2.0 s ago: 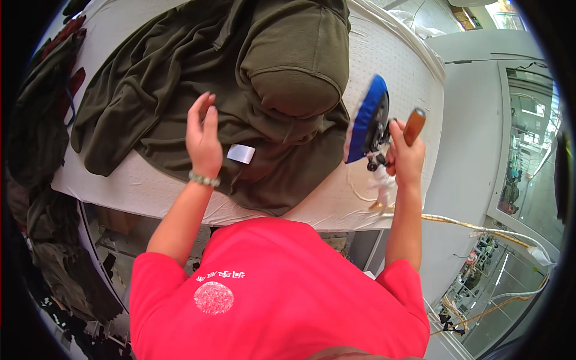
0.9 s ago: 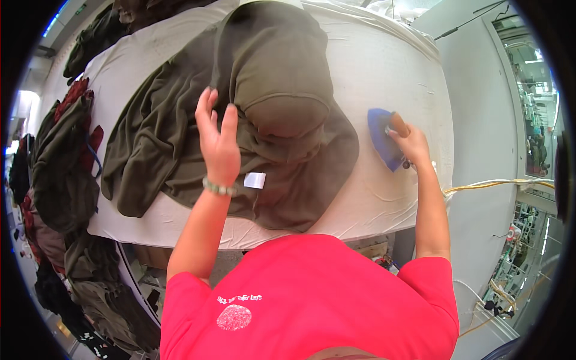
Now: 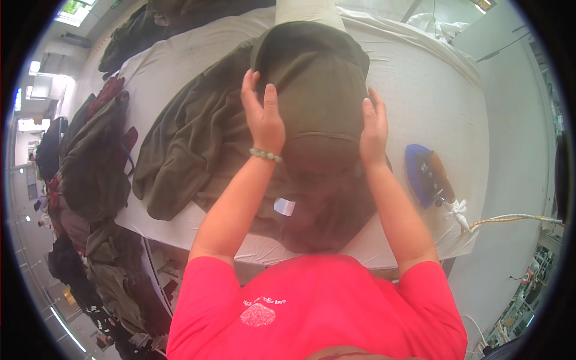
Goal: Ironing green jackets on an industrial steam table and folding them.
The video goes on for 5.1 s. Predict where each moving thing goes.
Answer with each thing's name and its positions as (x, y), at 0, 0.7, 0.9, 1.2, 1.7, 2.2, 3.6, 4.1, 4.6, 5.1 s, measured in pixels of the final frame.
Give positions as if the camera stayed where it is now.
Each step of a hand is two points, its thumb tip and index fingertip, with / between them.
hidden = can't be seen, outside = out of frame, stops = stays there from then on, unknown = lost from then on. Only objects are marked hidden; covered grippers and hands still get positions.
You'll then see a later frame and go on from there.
blue steam iron: (428, 176) (428, 176) (428, 176) (428, 176) (428, 176) (428, 176) (428, 176) (421, 211) (333, 156) (368, 167)
olive green jacket: (275, 139) (272, 171) (281, 221) (274, 234) (310, 165) (318, 166) (334, 151) (331, 157) (322, 158) (322, 158)
left hand: (276, 89)/(249, 73) (120, 148)/(115, 144) (115, 274)/(109, 269) outside/(167, 342) (275, 132)/(249, 110) (285, 192)/(269, 173) (348, 144)/(338, 108) (328, 135)/(323, 107) (224, 178)/(231, 167) (223, 198)/(228, 186)
right hand: (370, 104)/(368, 92) (428, 172)/(428, 168) (476, 174)/(492, 156) (341, 258)/(339, 235) (377, 128)/(406, 98) (384, 180)/(391, 152) (436, 147)/(450, 132) (432, 206)/(440, 195) (381, 133)/(396, 115) (395, 154)/(407, 143)

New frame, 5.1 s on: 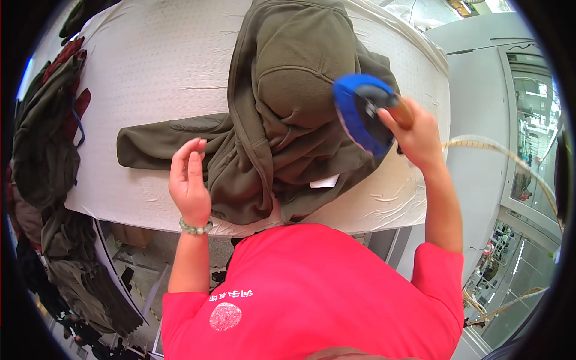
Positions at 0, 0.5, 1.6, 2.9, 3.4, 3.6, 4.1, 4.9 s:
blue steam iron: (369, 112) (402, 169) (411, 167) (411, 167) (411, 167) (402, 170) (369, 93) (410, 114)
olive green jacket: (288, 121) (288, 121) (306, 102) (264, 141) (266, 143) (268, 145) (256, 146) (250, 153)
left hand: (193, 152)/(198, 138) (314, 24)/outside (293, 29)/(262, 6) (136, 150)/(143, 142) (133, 128)/(141, 123) (142, 116)/(150, 113) (130, 121)/(154, 112) (116, 139)/(134, 128)
right hand: (382, 111)/(392, 104) (403, 162)/(412, 160) (419, 100)/(421, 89) (360, 77)/(358, 69) (410, 157)/(427, 149) (405, 171)/(418, 167) (397, 93)/(402, 75) (425, 107)/(433, 113)

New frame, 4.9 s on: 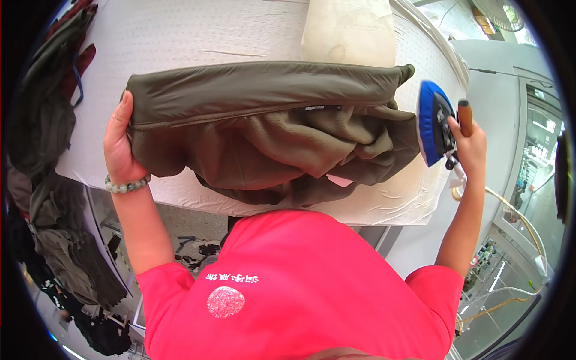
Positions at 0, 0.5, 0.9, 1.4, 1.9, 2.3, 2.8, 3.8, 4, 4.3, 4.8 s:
blue steam iron: (439, 122) (423, 160) (425, 167) stops
olive green jacket: (275, 130) (301, 129) (288, 139) (312, 128) (244, 178) (257, 144) (230, 145) (191, 58) hidden (166, 83) (188, 68)
padded white swing-arm pressing board: (349, 32) (349, 32) (349, 32) (349, 32) (349, 32) (349, 41) (206, 15) outside outside outside outside
left hand: (122, 98)/(146, 87) (121, 115)/(132, 107) (96, 143)/(109, 135) (174, 51)/(185, 57) (60, 197)/(77, 201) (208, 192)/(211, 183) (215, 190)/(223, 194) unknown
right hand: (451, 118)/(456, 126) (426, 153)/(434, 151) (393, 71)/(386, 68) (443, 109)/(438, 111) (425, 189)/(412, 160) (380, 61)/(383, 54) (228, 35)/(251, 17) (450, 219)/(453, 198) (481, 226)/(492, 206) (407, 183)/(408, 176) (377, 174)/(381, 172)

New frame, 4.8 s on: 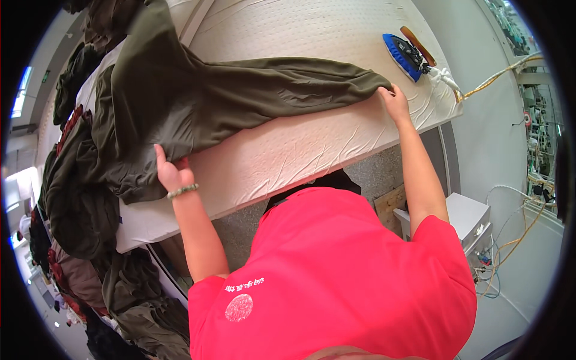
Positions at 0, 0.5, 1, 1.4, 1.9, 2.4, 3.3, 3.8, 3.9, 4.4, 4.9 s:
olive green jacket: (184, 99) (273, 194) (228, 29) (215, 117) (219, 133) (225, 121) (237, 128) (225, 128) (248, 131) (258, 128) (254, 129)
left hand: (158, 145)/(165, 140) (200, 300)/(169, 282) unknown
right hand: (379, 88)/(384, 86) (410, 64)/(407, 61) (442, 55)/(438, 49) (393, 105)/(392, 98) (398, 75)/(392, 67) (400, 108)/(397, 108) (397, 87)/(395, 77) (387, 87)/(386, 92) (388, 87)/(387, 92) (389, 90)/(388, 95) (391, 87)/(390, 87)

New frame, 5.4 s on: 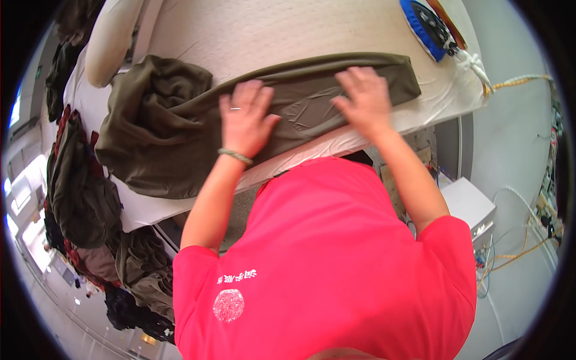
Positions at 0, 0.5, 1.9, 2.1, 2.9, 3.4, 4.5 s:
olive green jacket: (198, 121) (198, 132) (205, 122) (205, 122) (205, 122) (205, 122) (218, 127)
left hand: (267, 117)/(265, 92) (222, 109)/(204, 83) (243, 105)/(243, 90) (263, 95)/(261, 82) (285, 101)/(278, 73) (285, 157)/(284, 131) (331, 99)/(311, 74)
right hand: (347, 94)/(352, 71) (324, 104)/(326, 74) (308, 105)/(304, 88) (345, 80)/(348, 66) (307, 101)/(309, 72) (341, 105)/(338, 75) (401, 79)/(397, 59)

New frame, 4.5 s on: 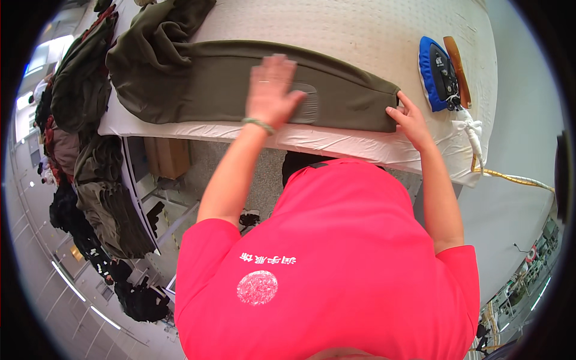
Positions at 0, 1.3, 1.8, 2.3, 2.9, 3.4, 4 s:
blue steam iron: (442, 74) (442, 74) (440, 74) (375, 85) (251, 68) (289, 74) (297, 87)
left hand: (306, 96)/(298, 66) (362, 114)/(368, 84) (355, 115)/(361, 86) (293, 91)/(293, 61) (224, 122)/(215, 103) (236, 112)/(235, 96) (268, 148)/(277, 129)
right hand: (388, 111)/(397, 94) (381, 117)/(385, 93) (449, 80)/(463, 73) (390, 82)/(400, 69) (254, 57)/(264, 47) (291, 69)/(305, 51) (310, 99)/(309, 73)

